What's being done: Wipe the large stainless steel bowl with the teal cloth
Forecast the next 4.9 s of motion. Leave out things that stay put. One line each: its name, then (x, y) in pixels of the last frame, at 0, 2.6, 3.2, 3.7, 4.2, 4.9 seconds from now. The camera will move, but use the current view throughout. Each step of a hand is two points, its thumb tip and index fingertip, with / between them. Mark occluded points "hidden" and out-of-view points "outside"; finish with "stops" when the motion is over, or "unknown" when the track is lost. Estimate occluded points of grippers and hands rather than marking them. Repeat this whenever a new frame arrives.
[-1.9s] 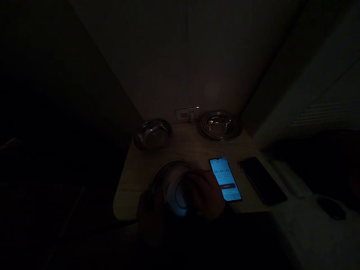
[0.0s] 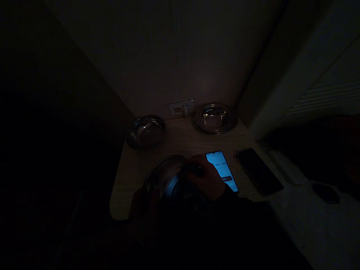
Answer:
teal cloth: (192, 176) (191, 177) (195, 173) (203, 175) (191, 193) (189, 192)
left hand: (154, 189)/(150, 189) (153, 183)/(149, 178) (153, 182)/(151, 177) (153, 191)/(149, 182) unknown
right hand: (185, 171)/(184, 167) (150, 202)/(145, 199) (154, 200)/(148, 193) (201, 165)/(199, 158) (194, 196)/(188, 187) (191, 190)/(185, 183)

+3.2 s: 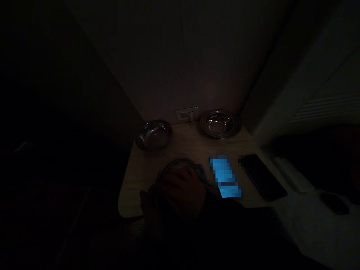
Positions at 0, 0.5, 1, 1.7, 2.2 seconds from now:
teal cloth: (200, 175) (207, 178) (195, 195) (194, 194) (191, 188)
left hand: (160, 183)/(158, 178) (159, 192)/(155, 183) unknown
right hand: (162, 199)/(157, 192) (206, 169)/(203, 162) (198, 198)/(193, 188) (196, 192)/(190, 185) (195, 189)/(189, 182)

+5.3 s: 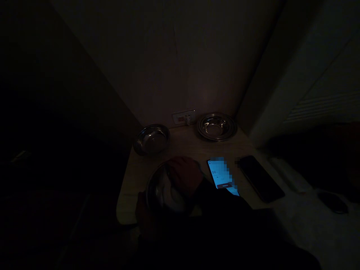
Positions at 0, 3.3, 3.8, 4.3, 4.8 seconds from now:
large stainless steel bowl: (170, 187) hidden (154, 184) (167, 183) (169, 188)
teal cloth: (173, 174) (182, 175) (200, 168) (208, 166) (200, 172)
right hand: (170, 173)/(165, 168) (149, 196)/(139, 178) (205, 141)/(195, 146) (215, 143)/(213, 141) (206, 145)/(208, 146)

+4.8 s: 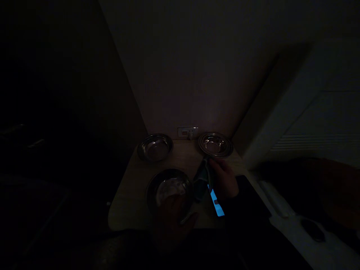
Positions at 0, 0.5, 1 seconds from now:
teal cloth: (201, 181) (176, 187) (175, 189)
left hand: (192, 212)/(186, 194) (167, 186)/(170, 177) (162, 188)/(162, 179)
right hand: (209, 159)/(210, 160) (185, 177)/(183, 165) (185, 183)/(186, 179)

